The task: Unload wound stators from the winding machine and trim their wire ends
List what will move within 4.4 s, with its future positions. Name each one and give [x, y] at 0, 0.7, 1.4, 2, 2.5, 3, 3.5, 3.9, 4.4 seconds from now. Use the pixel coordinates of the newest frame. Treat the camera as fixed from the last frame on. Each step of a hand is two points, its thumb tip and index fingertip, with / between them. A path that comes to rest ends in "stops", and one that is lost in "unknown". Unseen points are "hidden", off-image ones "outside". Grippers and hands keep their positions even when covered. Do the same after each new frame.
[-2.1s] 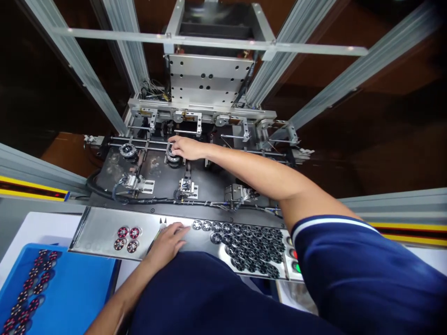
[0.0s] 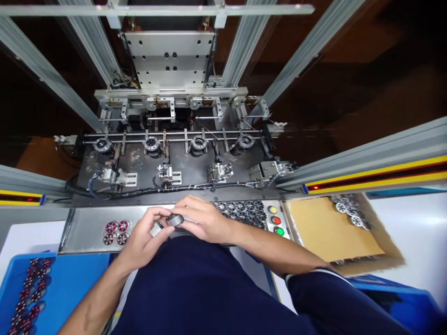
black and silver stator core: [175, 221] [171, 241] [198, 142] [195, 144] [197, 143] stops
black and silver stator core: hidden hidden hidden hidden hidden [263, 239] [216, 238] [188, 233] [169, 257]
left hand: [171, 227]/[169, 217] [167, 251]/[174, 236] [163, 226]/[157, 209] [167, 227]/[164, 214] [185, 181]/[186, 165] [201, 156]/[204, 144] [209, 207]/[204, 177] [172, 244]/[165, 229] [162, 258]/[166, 241]
right hand: [176, 225]/[165, 217] [175, 249]/[171, 259] [200, 140]/[199, 143] [195, 147]/[198, 146] [197, 135]/[200, 134] [263, 250]/[256, 240] [217, 242]/[215, 240] [183, 237]/[185, 234] [173, 267]/[167, 259]

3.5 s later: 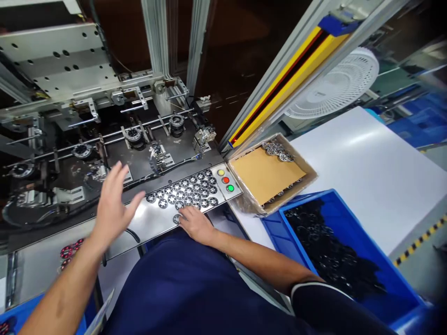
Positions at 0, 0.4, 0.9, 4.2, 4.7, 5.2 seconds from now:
black and silver stator core: [178, 219] [152, 225] [112, 251] [174, 123] stops
left hand: [143, 191]/[129, 166] [127, 241]/[123, 231] [99, 255]/[112, 240] unknown
right hand: [179, 222]/[178, 221] [148, 231]/[150, 228] [114, 259]/[104, 254] [186, 128]/[172, 125] [153, 136]/[133, 143] [154, 140]/[133, 145]

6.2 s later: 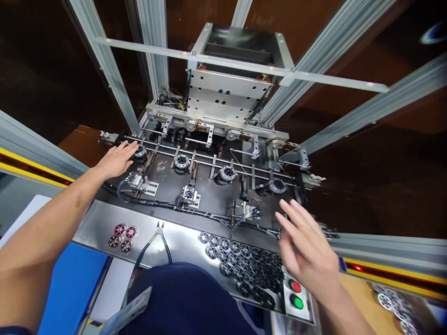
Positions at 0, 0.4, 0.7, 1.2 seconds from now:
left hand: [132, 161]/[138, 147] [146, 150]/[150, 132] [179, 174]/[187, 161] [184, 180]/[182, 152]
right hand: [279, 233]/[274, 216] [296, 271]/[299, 256] [309, 299]/[316, 285] [288, 312]/[305, 303]

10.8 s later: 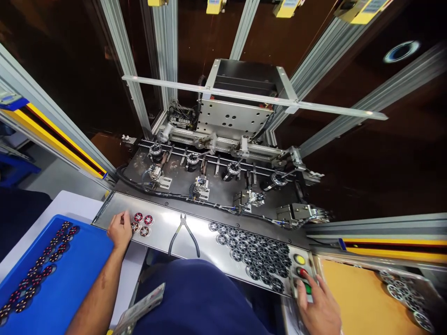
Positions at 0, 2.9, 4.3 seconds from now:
right hand: [297, 283]/[300, 272] [185, 153]/[188, 153] unknown

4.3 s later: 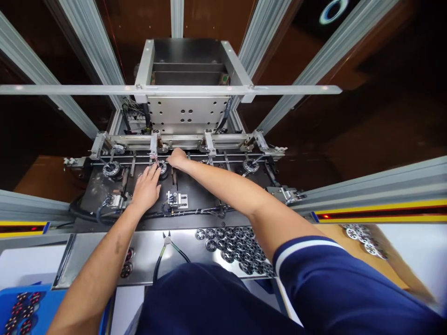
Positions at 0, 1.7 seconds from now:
left hand: [158, 185]/[161, 169] [204, 179]/[208, 164]

